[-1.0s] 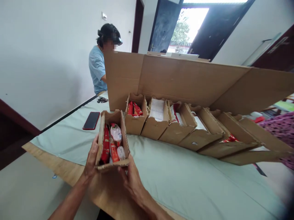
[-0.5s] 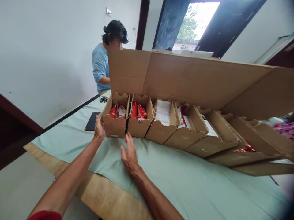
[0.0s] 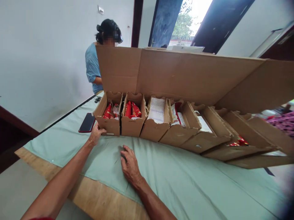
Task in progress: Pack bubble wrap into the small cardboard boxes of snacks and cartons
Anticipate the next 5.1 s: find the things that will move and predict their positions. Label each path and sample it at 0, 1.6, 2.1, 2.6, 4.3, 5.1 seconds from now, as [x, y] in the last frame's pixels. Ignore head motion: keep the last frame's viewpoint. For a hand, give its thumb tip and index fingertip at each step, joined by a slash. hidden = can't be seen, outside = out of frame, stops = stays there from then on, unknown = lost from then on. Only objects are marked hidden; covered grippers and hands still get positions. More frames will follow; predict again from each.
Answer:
bunch of bubble wrap pieces: hidden hidden [242, 204] outside outside [190, 210]
left hand: [107, 128]/[105, 121] [150, 174]/[152, 166] [201, 213]/[211, 189] [187, 204]/[186, 204] [184, 210]/[187, 204] [177, 209]/[189, 199]
right hand: [123, 159]/[118, 152] [261, 143]/[263, 138] outside [230, 143]/[229, 140] unknown

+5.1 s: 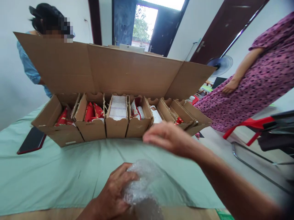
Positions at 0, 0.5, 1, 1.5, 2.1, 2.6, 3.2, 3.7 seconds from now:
bunch of bubble wrap pieces: [142, 186] [126, 182] [120, 181] [109, 186] [99, 185] [83, 193] [84, 191] outside
small rolled bubble wrap piece: [141, 112] [141, 106] hidden hidden hidden hidden hidden hidden
left hand: [133, 191]/[140, 178] [116, 183]/[123, 168] [113, 192]/[110, 168] [102, 191]/[98, 174] [93, 199]/[84, 166] [74, 206]/[69, 182] [78, 204]/[71, 177] outside/[95, 205]
right hand: [144, 134]/[144, 138] [144, 103]/[143, 103] [117, 119]/[116, 119] [118, 110]/[120, 113] [93, 117]/[93, 117] [48, 159]/[55, 162] [64, 121]/[65, 122] [97, 192]/[100, 194]

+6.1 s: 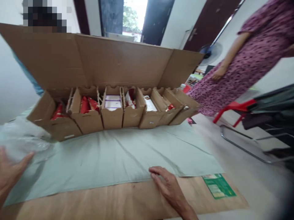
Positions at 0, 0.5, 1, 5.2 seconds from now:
small cardboard box with Super Meal carton: [185, 107] [186, 108] [197, 131] [132, 127]
bunch of bubble wrap pieces: hidden hidden [51, 145] outside
right hand: [153, 171]/[149, 169] [192, 115]/[189, 108] [199, 137]/[200, 142] [107, 168]/[104, 168]

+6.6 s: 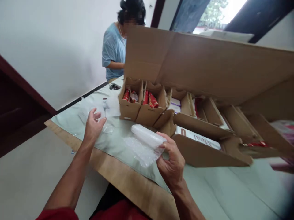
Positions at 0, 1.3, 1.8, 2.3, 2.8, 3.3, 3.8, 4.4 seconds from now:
long bubble wrap sheet: [145, 144] [182, 188] [172, 183] [167, 181] [186, 189] [183, 210] [173, 196] [169, 194]
left hand: [106, 118]/[99, 111] [151, 169]/[144, 164] [144, 159]/[138, 145] [137, 161]/[138, 159] [145, 165]/[146, 167] [144, 176]/[142, 163] [137, 159]/[139, 146] [149, 180]/[151, 163]

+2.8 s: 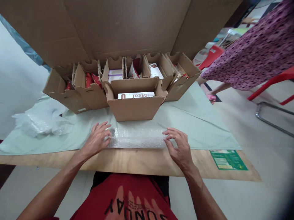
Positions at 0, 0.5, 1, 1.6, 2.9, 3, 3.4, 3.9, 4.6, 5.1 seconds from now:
long bubble wrap sheet: [137, 136] [138, 150] [135, 146] [135, 146] [138, 150] [139, 149] [140, 138] [137, 140] [115, 149] [105, 131]
left hand: [107, 137]/[109, 138] [102, 146]/[102, 137] [101, 136]/[100, 126] [119, 146]/[118, 133] [109, 166]/[115, 155] [106, 158]/[111, 154] [111, 136]/[109, 139] [107, 137]/[105, 138] [108, 124]/[109, 115] [105, 149]/[98, 134]
right hand: [167, 138]/[166, 142] [180, 147]/[179, 144] [167, 133]/[166, 133] [150, 142]/[152, 131] [179, 169]/[176, 169] [181, 159]/[178, 159] [171, 139]/[174, 129] [167, 138]/[169, 140] [124, 171]/[119, 165] [112, 133]/[113, 125]

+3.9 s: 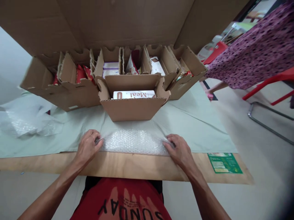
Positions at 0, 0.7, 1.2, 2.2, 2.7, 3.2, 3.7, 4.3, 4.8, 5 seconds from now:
long bubble wrap sheet: [133, 142] [109, 153] [99, 133] [102, 137] [102, 139] [102, 149] [122, 151] [107, 83] [114, 98] [116, 99]
left hand: [100, 138]/[99, 139] [102, 125]/[103, 115] [98, 152]/[90, 136] [96, 148]/[95, 142] [94, 144]/[93, 138] [100, 153]/[104, 145] [118, 156]/[122, 155] [106, 109]/[105, 97] [104, 104]/[107, 100] [103, 103]/[106, 99]
right hand: [165, 141]/[167, 142] [119, 178]/[113, 170] [105, 135]/[107, 126] [108, 153]/[103, 149] [110, 150]/[105, 144] [109, 156]/[111, 144] [127, 155]/[121, 151] [116, 79]/[109, 80] [116, 92]/[108, 100] [118, 95]/[112, 103]

